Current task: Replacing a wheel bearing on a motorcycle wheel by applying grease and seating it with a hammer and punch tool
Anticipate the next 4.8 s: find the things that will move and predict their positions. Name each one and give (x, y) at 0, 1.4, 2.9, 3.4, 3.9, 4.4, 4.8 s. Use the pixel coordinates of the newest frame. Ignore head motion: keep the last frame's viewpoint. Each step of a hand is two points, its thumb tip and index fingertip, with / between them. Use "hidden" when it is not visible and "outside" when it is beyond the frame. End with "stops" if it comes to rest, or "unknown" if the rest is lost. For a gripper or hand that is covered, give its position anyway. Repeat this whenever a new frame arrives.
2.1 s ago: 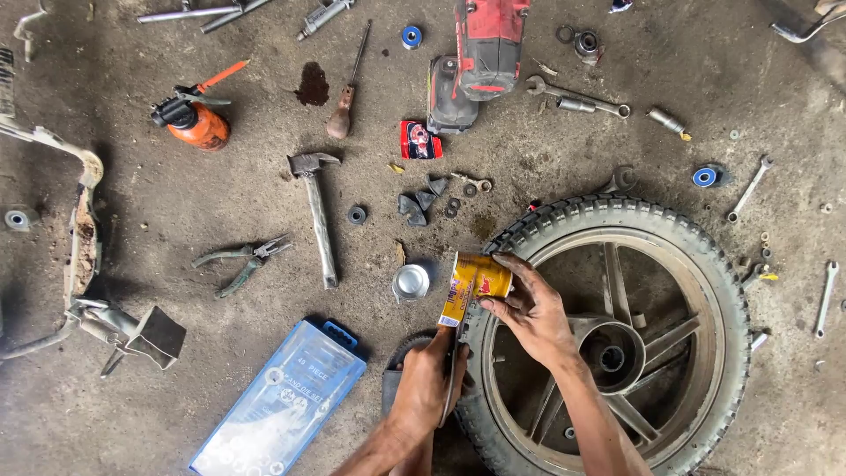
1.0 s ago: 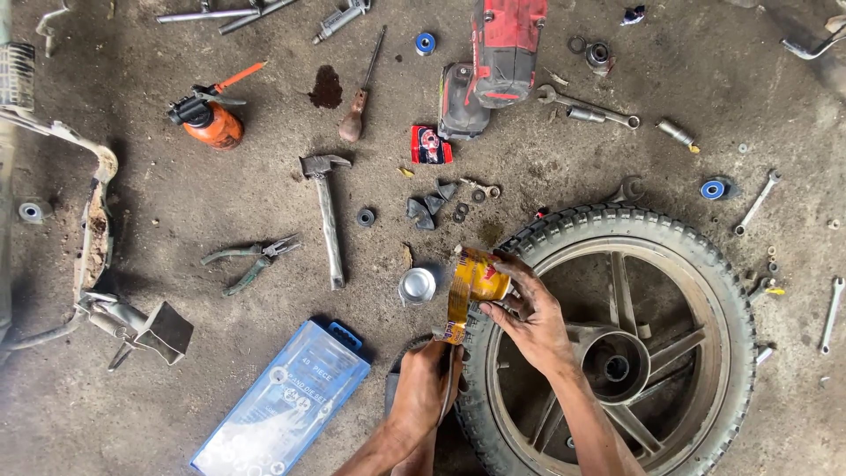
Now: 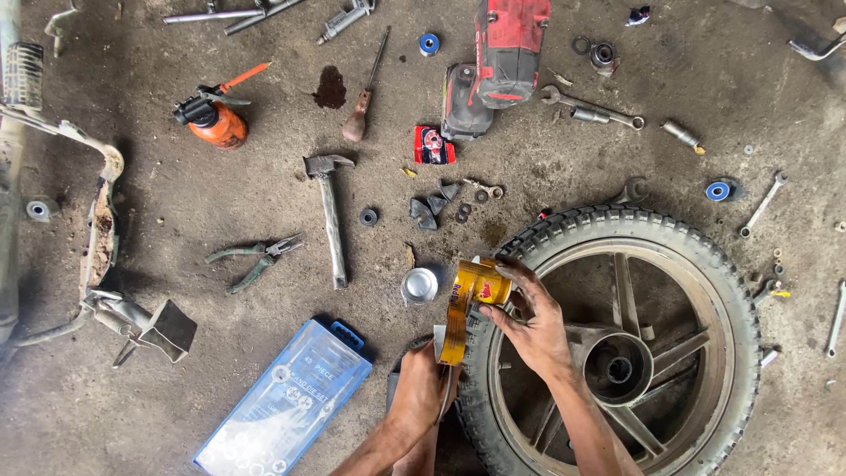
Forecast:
yellow drink can: (486, 284) (424, 285) stops
yellow and silver metal strip: (452, 333) (654, 341) (627, 366) (626, 364) (625, 362) (624, 360) hidden
metal scissors: (448, 368) (389, 217) (400, 212) stops
left hand: (453, 363)/(456, 355) (397, 239)/(383, 218) (596, 393)/(608, 384) (603, 378)/(606, 373) (603, 381)/(602, 372) (606, 379)/(615, 375) (626, 369)/(627, 363)
right hand: (485, 313)/(498, 269) (664, 331)/(674, 330) (630, 387)/(628, 383) (645, 401)/(651, 386) (628, 398)/(647, 377) (631, 372)/(635, 368) (631, 372)/(627, 364)

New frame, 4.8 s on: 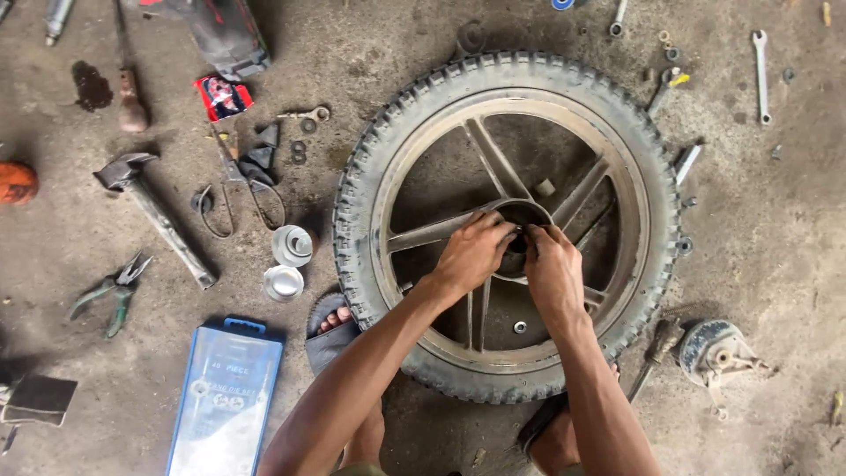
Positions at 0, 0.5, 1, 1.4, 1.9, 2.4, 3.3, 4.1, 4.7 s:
yellow and silver metal strip: hidden hidden hidden (532, 250) (523, 247) (513, 247) (489, 258) (492, 256) (472, 263)
metal scissors: (238, 182) (238, 182) (238, 182) (238, 182) (238, 182) (224, 196) (460, 312) (459, 307) (453, 307)
left hand: (514, 237)/(516, 230) (517, 234)/(513, 232) (514, 226)/(514, 221) (481, 235)/(480, 223) (274, 248)/(265, 247) (252, 189)/(223, 178) (455, 333)/(454, 292) (448, 331)/(449, 308) (430, 328)/(441, 293)
right hand: (528, 236)/(523, 230) (529, 235)/(526, 231) (528, 233)/(528, 230) (546, 233)/(545, 230) (538, 251)/(547, 238) (525, 275)/(529, 249) (494, 294)/(499, 264) (488, 295)/(497, 275) (474, 308)/(483, 278)

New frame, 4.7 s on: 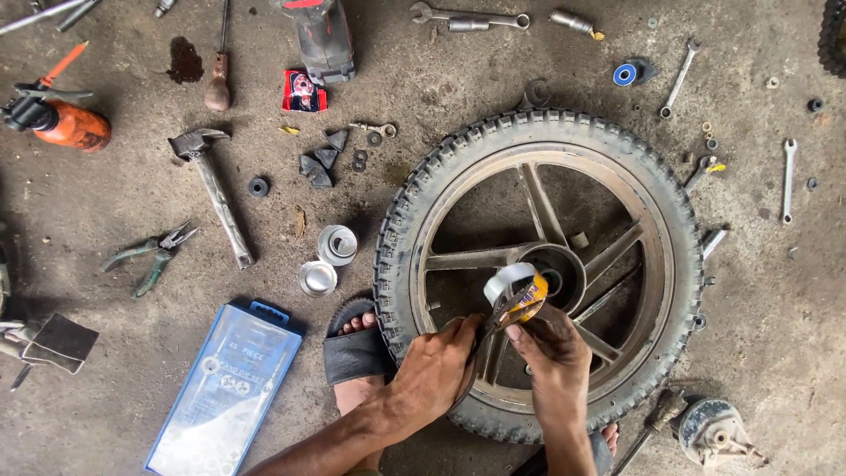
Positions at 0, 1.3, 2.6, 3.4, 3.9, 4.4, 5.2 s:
yellow and silver metal strip: (517, 292) (550, 287) (536, 287) (534, 293) (518, 299) (519, 291) (510, 312)
left hand: (462, 346)/(479, 315) (475, 358)/(477, 335) (470, 351)/(477, 326) (469, 359)/(474, 337) (462, 352)/(472, 330) (458, 353)/(468, 326) (450, 354)/(465, 315)
right hand: (513, 335)/(524, 308) (527, 320)/(533, 301) (532, 321)/(532, 309) (540, 317)/(541, 306) (515, 324)/(518, 310) (533, 319)/(533, 308) (517, 324)/(516, 306)

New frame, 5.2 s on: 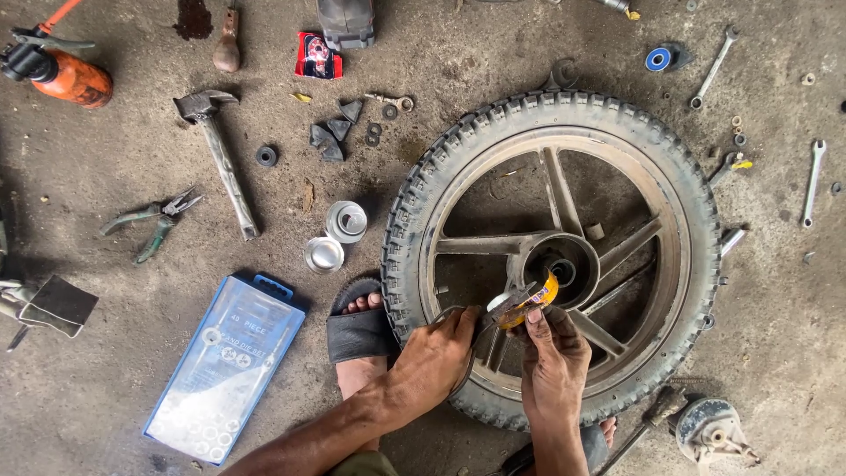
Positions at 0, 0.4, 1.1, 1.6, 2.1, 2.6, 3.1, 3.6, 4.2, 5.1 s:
yellow and silver metal strip: (526, 303) (527, 301) (518, 312) (521, 311) (516, 305) (532, 306) (562, 263) hidden hidden (583, 279)
metal scissors: (485, 321) (484, 324) (475, 321) (476, 324) (439, 321) (341, 232) (303, 174) stops
left hand: (460, 342)/(478, 303) (472, 344)/(475, 298) (449, 326)/(464, 294) (445, 334)/(464, 297) (435, 323)/(458, 292) (354, 237)/(336, 223) (407, 250)/(412, 219) (528, 291)/(541, 285) (539, 283)/(535, 283) (559, 278)/(554, 252)
right hand: (533, 316)/(532, 297) (536, 314)/(526, 311) (510, 325)/(520, 307) (508, 324)/(520, 306) (514, 321)/(522, 304) (543, 320)/(548, 300) (568, 299)/(567, 276) (554, 308)/(550, 289) (577, 282)/(581, 268) (604, 276)/(600, 284)

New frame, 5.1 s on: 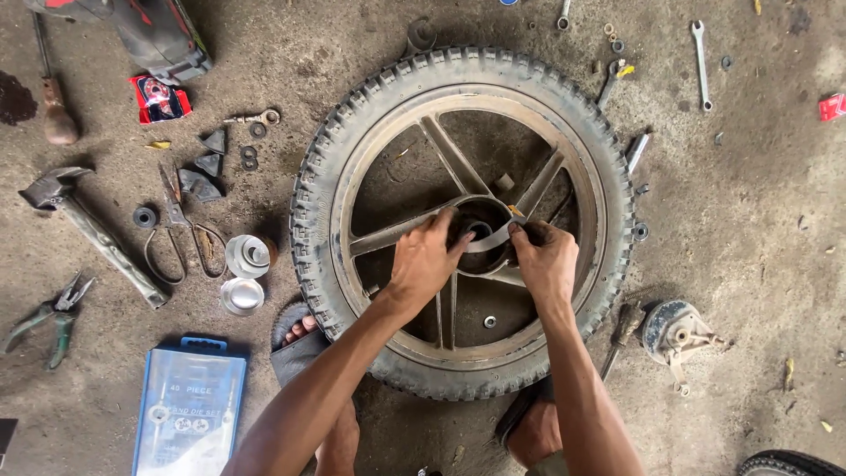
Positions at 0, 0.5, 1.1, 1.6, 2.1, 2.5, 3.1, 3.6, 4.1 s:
yellow and silver metal strip: (492, 237) (491, 223) (502, 221) (499, 225) (487, 222) (481, 221) (482, 225) (508, 227) (496, 235)
left hand: (467, 244)/(455, 220) (482, 238)/(488, 228) (479, 239)/(490, 237) (482, 231)/(484, 231) (474, 237)/(475, 240) (478, 240)/(478, 229) (473, 235)/(478, 221) (489, 232)/(486, 222) (479, 237)/(481, 234)
right hand: (511, 227)/(512, 236) (503, 231)/(501, 233) (505, 233)/(509, 230) (508, 231)/(512, 225) (497, 225)/(500, 219) (493, 224)/(491, 217) (496, 228)/(493, 219) (528, 233)/(535, 228) (510, 241)/(518, 237)

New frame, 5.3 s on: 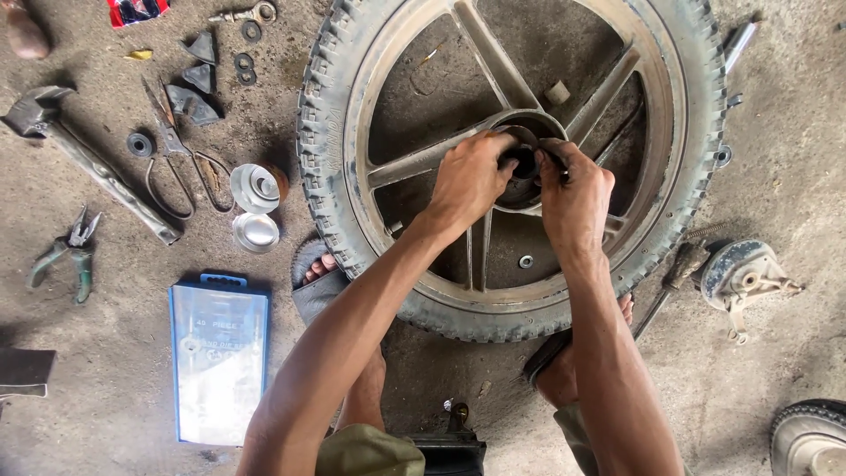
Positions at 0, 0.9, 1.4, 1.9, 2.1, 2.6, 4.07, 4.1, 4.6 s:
left hand: (514, 165)/(519, 153) (515, 162)/(524, 150) (520, 158)/(528, 141) (515, 184)/(514, 177) (517, 184)/(512, 178) (519, 181)/(514, 182) (410, 258)/(425, 219) (413, 254)/(424, 218) (375, 218)/(365, 187)
right hand: (539, 150)/(539, 146) (537, 153)/(536, 146) (527, 187)/(532, 171) (538, 190)/(532, 177) (534, 189)/(532, 177) (530, 191)/(542, 160) outside outside outside

